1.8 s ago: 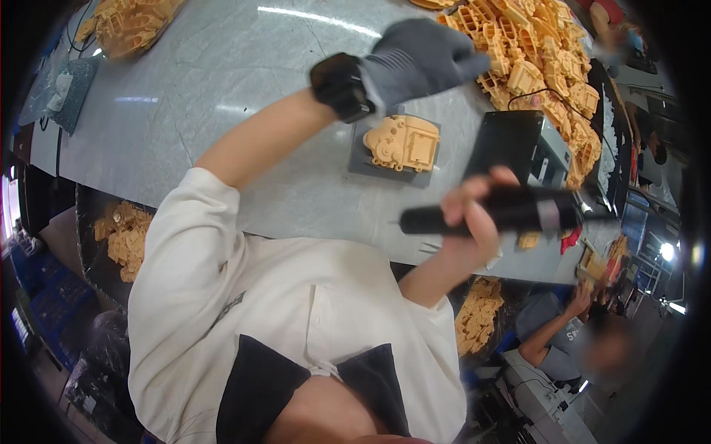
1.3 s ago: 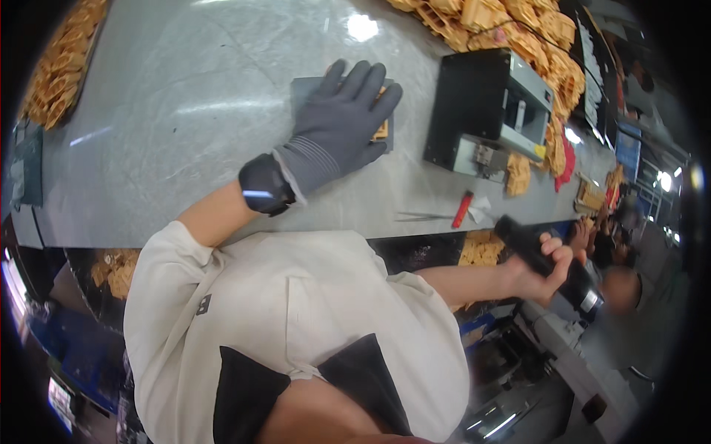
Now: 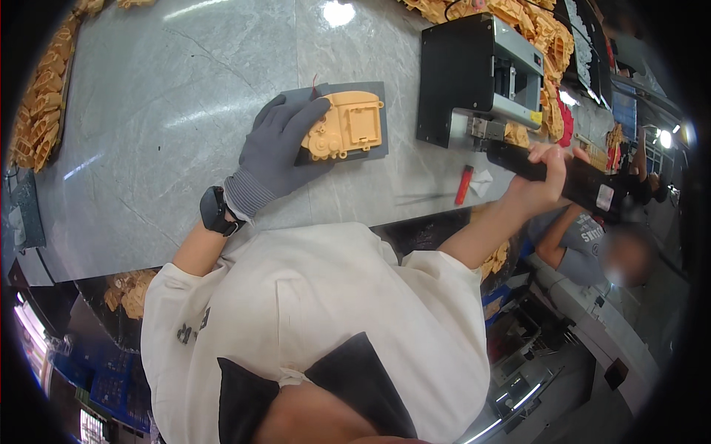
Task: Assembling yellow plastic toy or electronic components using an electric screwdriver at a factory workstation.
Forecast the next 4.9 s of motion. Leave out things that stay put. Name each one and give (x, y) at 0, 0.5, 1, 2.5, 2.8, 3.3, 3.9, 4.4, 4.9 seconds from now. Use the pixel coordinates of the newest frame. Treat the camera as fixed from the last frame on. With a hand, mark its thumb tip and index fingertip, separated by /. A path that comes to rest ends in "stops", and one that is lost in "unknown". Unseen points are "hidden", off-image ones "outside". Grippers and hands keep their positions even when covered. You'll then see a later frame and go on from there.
black electric screwdriver: (552, 174) (498, 210) (477, 185) (541, 233) (453, 211) (427, 180) (427, 179) (569, 181) (560, 205)
left hand: (321, 159)/(325, 102) (329, 159)/(335, 105) (327, 158)/(334, 107) (321, 161)/(328, 105) (335, 155)/(341, 104) (341, 156)/(343, 104) (337, 155)/(337, 96) (337, 163)/(337, 100) (339, 165)/(345, 116)
right hand: (555, 152)/(575, 146) (497, 214)/(549, 184) (463, 174)/(508, 139) (556, 223)/(587, 211) (457, 224)/(517, 191) (405, 174)/(460, 154) (369, 161)/(419, 122) (569, 158)/(590, 152) (568, 191)/(595, 182)

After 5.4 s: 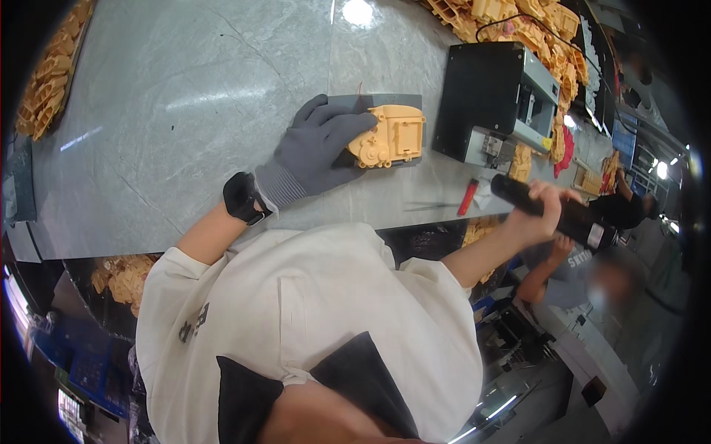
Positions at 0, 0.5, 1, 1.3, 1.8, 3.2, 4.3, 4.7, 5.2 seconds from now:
black electric screwdriver: (552, 210) (514, 197) (494, 181) (488, 165) (510, 217) (523, 232) (477, 207) stops
yellow plastic housing: (388, 137) (392, 161) (393, 160) (393, 160) (396, 156) outside hidden hidden hidden
yellow plastic housing: hidden hidden hidden hidden hidden hidden (376, 121) (363, 112) (373, 123)
gray assembly jig: (375, 131) (382, 150) stops
left hand: (359, 167)/(373, 123) (359, 184)/(377, 144) (359, 184)/(378, 144) (359, 183)/(380, 143) (362, 200)/(381, 148) outside (342, 141)/(365, 76) (336, 140)/(309, 58) (342, 152)/(345, 82)
right hand: (555, 199)/(574, 193) (495, 175)/(542, 151) (469, 157)/(512, 138) (464, 150)/(503, 127) (530, 238)/(569, 209) (539, 255)/(565, 225) (468, 193)/(492, 177) (474, 194)/(497, 179) (468, 194)/(491, 180)

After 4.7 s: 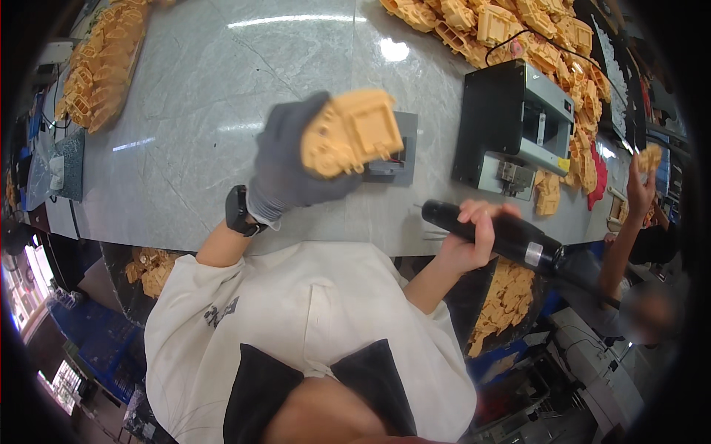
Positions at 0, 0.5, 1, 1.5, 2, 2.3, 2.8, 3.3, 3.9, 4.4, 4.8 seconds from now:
black electric screwdriver: (494, 233) (492, 232) (555, 277) (573, 216) (581, 213) (559, 232) (579, 231) (579, 211) (584, 234) (555, 276) (510, 233)
yellow plastic housing: (350, 133) (370, 146) (388, 143) (374, 151) (386, 156) stops
left hand: (347, 163)/(317, 91) (357, 176)/(356, 112) (395, 183)/(408, 117) (353, 185)/(357, 131) (357, 190)/(365, 132) (359, 185)/(367, 131) (361, 185)/(369, 132) (361, 185)/(372, 132) (362, 188)/(375, 137) (362, 186)/(373, 134) (367, 186)/(379, 137)
right hand: (483, 217)/(508, 202) (477, 218)/(503, 203) (556, 275)/(586, 257) (560, 194)/(583, 188) (582, 195)/(601, 189) (558, 219)/(581, 208) (582, 211)/(600, 202) (570, 185)/(593, 181) (583, 210)/(604, 207) (558, 264)/(590, 248) (507, 233)/(551, 200)

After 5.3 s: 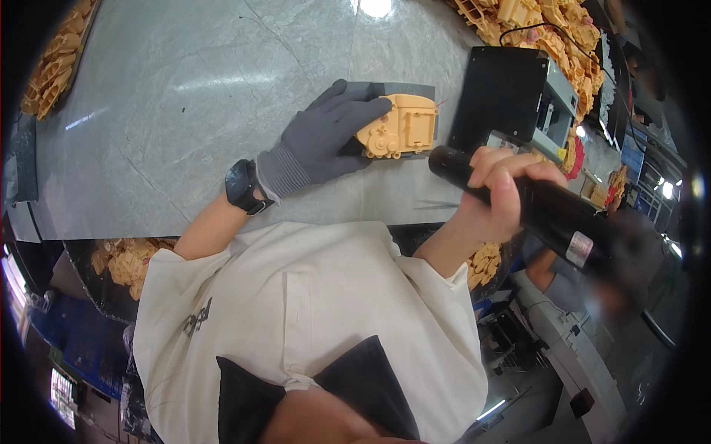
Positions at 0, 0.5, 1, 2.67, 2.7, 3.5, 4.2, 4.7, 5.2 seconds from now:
black electric screwdriver: (520, 201) (532, 236) (548, 218) (475, 223) (476, 223) (563, 268) (535, 258) (526, 154) (527, 145)
yellow plastic housing: (398, 125) (398, 125) (398, 125) (398, 125) (398, 125) (398, 125) (398, 125) (399, 138) (404, 139)
left hand: (364, 158)/(388, 103) (364, 152)/(388, 102) (361, 153)/(382, 100) (368, 155)/(390, 107) (367, 157)/(390, 108) (371, 162)/(390, 104) (370, 163)/(389, 102) (372, 167)/(387, 105) (375, 168)/(399, 110)
right hand: (505, 177)/(541, 164) (538, 233)/(576, 216) (551, 204)/(572, 202) (463, 216)/(510, 191) (461, 216)/(507, 191) (580, 263)/(604, 261) (536, 256)/(582, 237) (517, 138)/(558, 103) (514, 124)/(550, 93)

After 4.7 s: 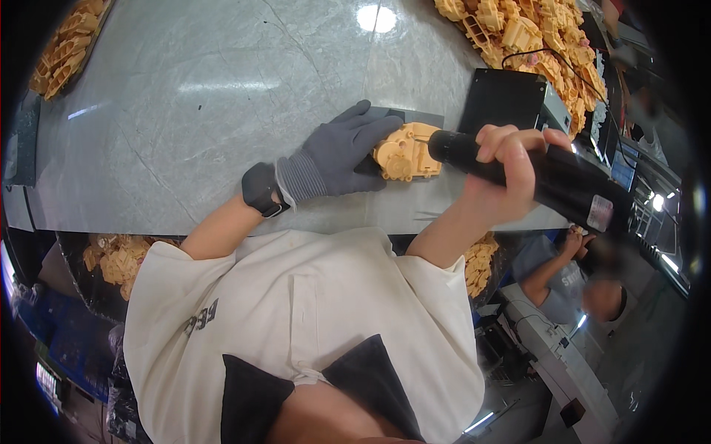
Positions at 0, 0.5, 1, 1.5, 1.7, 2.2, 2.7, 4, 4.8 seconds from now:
black electric screwdriver: (528, 170) (528, 162) (528, 164) (517, 167) (515, 169) (531, 206) (569, 366) (543, 256) (542, 248)
yellow plastic housing: (409, 152) (412, 153) (412, 153) (412, 153) (412, 153) (412, 150) (167, 304) hidden hidden
left hand: (380, 178)/(399, 120) (383, 179)/(411, 126) (383, 178)/(408, 121) (382, 178)/(406, 121) (384, 177)/(403, 118) (413, 153)/(394, 96) (362, 97)/(365, 29) (530, 53)/(512, 29) (415, 18)/(420, 12)
right hand: (520, 156)/(556, 127) (518, 144)/(550, 117) (514, 146)/(550, 119) (492, 135)/(535, 124) (493, 135)/(535, 132) (541, 209)/(574, 192) (592, 380)/(572, 388) (522, 265)/(542, 250) (529, 261)/(543, 241)

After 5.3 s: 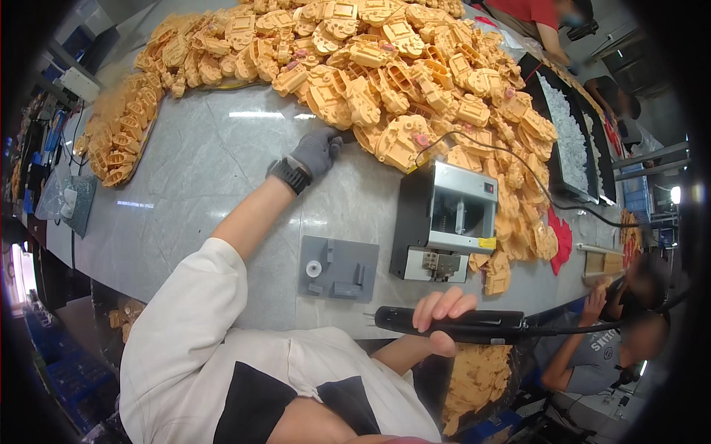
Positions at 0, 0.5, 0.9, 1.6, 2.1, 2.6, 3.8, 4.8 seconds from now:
black electric screwdriver: (452, 325) (446, 318) (441, 313) (445, 317) (441, 322) (442, 318) (441, 335) (473, 354)
translucent yellow tray: (378, 120) (386, 113) (383, 112) (346, 126) (290, 132) (288, 120) (212, 101) (573, 83)
heap of yellow plastic housings: (367, 102) (378, 96) (376, 95) (348, 99) (299, 108) (310, 105) (313, 155) (313, 155)
yellow plastic housing with pink gear: (405, 142) (415, 138) (414, 138) (356, 138) (293, 136) (270, 254) (270, 254) hidden
left hand: (333, 131)/(335, 129) (355, 124)/(354, 107) (362, 121)/(355, 100) (299, 105)/(301, 94) (242, 74)/(243, 60) (263, 37)/(269, 21) (209, 6)/outside (553, 70)/(549, 78)
right hand: (437, 339)/(456, 314) (429, 334)/(443, 307) (428, 329)/(441, 301) (436, 328)/(452, 301) (432, 334)/(448, 305) (430, 328)/(445, 301) (434, 340)/(451, 313) (455, 360)/(475, 339)

